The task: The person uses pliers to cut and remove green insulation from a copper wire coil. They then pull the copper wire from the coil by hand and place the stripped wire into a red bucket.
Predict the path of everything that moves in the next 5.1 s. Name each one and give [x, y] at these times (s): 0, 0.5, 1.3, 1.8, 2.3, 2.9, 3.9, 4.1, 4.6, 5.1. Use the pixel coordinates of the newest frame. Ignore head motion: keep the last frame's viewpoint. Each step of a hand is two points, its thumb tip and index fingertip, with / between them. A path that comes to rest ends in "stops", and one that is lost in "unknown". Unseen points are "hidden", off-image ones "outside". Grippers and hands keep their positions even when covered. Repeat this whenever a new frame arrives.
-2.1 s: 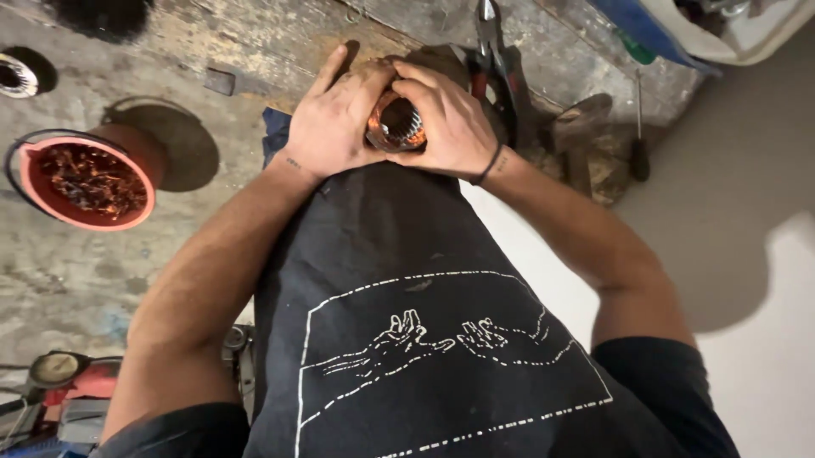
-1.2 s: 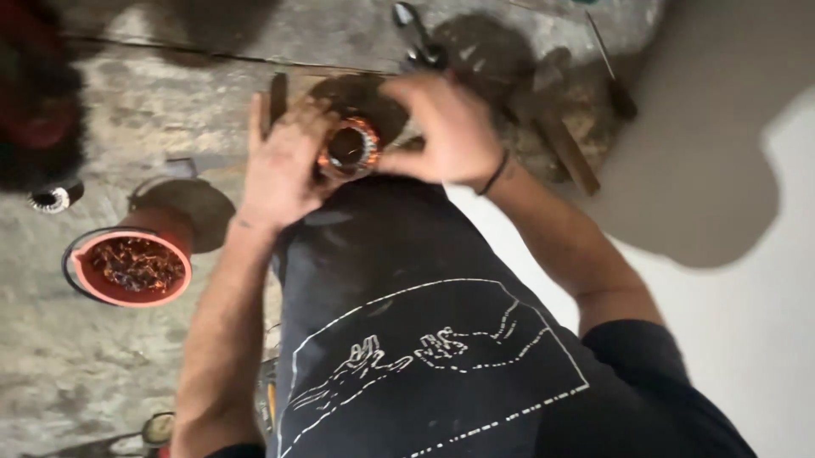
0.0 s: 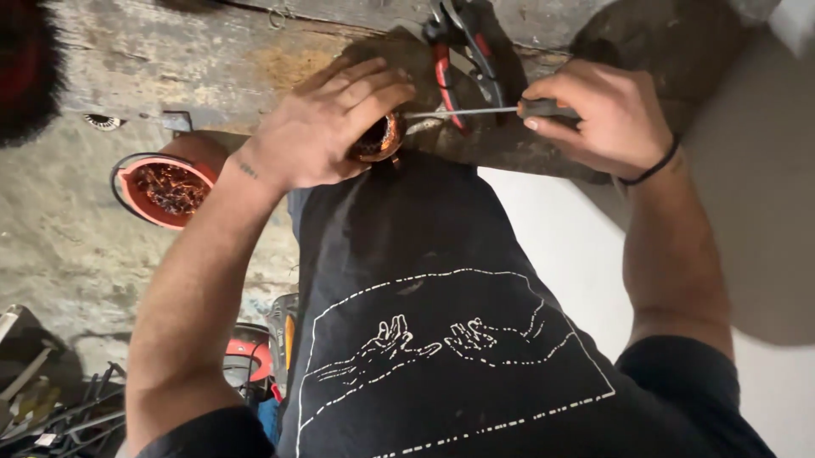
dark-handled screwdriver: [514, 109] [506, 101] [482, 126] [370, 144] [426, 152] hidden [547, 14] stops
left hand: [367, 169]/[407, 85] [387, 169]/[392, 78] [386, 156]/[392, 79] [398, 141]/[391, 73] [387, 149]/[388, 78] [384, 140]/[395, 87] [395, 170]/[349, 86] [396, 170]/[356, 92] [397, 161]/[362, 104] [401, 160]/[367, 99]
right hand: [527, 121]/[533, 98] [521, 107]/[528, 90] [504, 130]/[498, 101] [413, 179]/[404, 139] [453, 164]/[470, 148] [327, 226]/[336, 213] [422, 150]/[398, 116] [399, 155]/[330, 87] [391, 163]/[334, 97] [404, 154]/[339, 89]

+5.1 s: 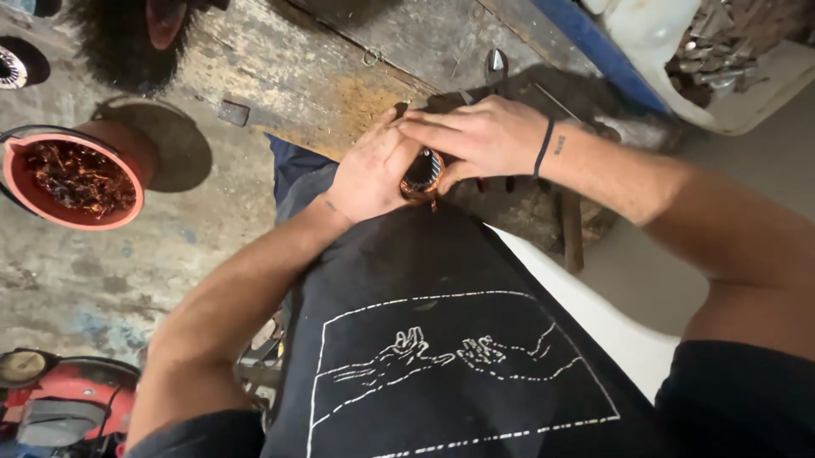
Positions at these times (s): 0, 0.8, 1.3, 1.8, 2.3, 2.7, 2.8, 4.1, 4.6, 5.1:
copper-wound motor stator: [420, 170] [417, 174] [421, 173] [423, 177] [420, 177] hidden hidden [418, 141] [410, 106] [410, 106]
bundle of copper wire strands: hidden hidden hidden hidden hidden hidden hidden [446, 171] [498, 158] [470, 204]
left hand: [430, 192]/[422, 132] [428, 185]/[424, 135] [429, 187]/[427, 136] [431, 184]/[428, 139] [427, 184]/[427, 133] [428, 185]/[432, 119] [432, 188]/[428, 113] [426, 161]/[409, 101] [404, 191]/[378, 119] [456, 257]/[453, 167]
right hand: [444, 186]/[408, 117] [432, 181]/[400, 123] [443, 190]/[392, 122] [424, 188]/[392, 126] [430, 186]/[407, 134] [422, 179]/[426, 167] [426, 176]/[432, 168] [451, 181]/[489, 172] [512, 178]/[515, 160] [468, 250]/[478, 232]

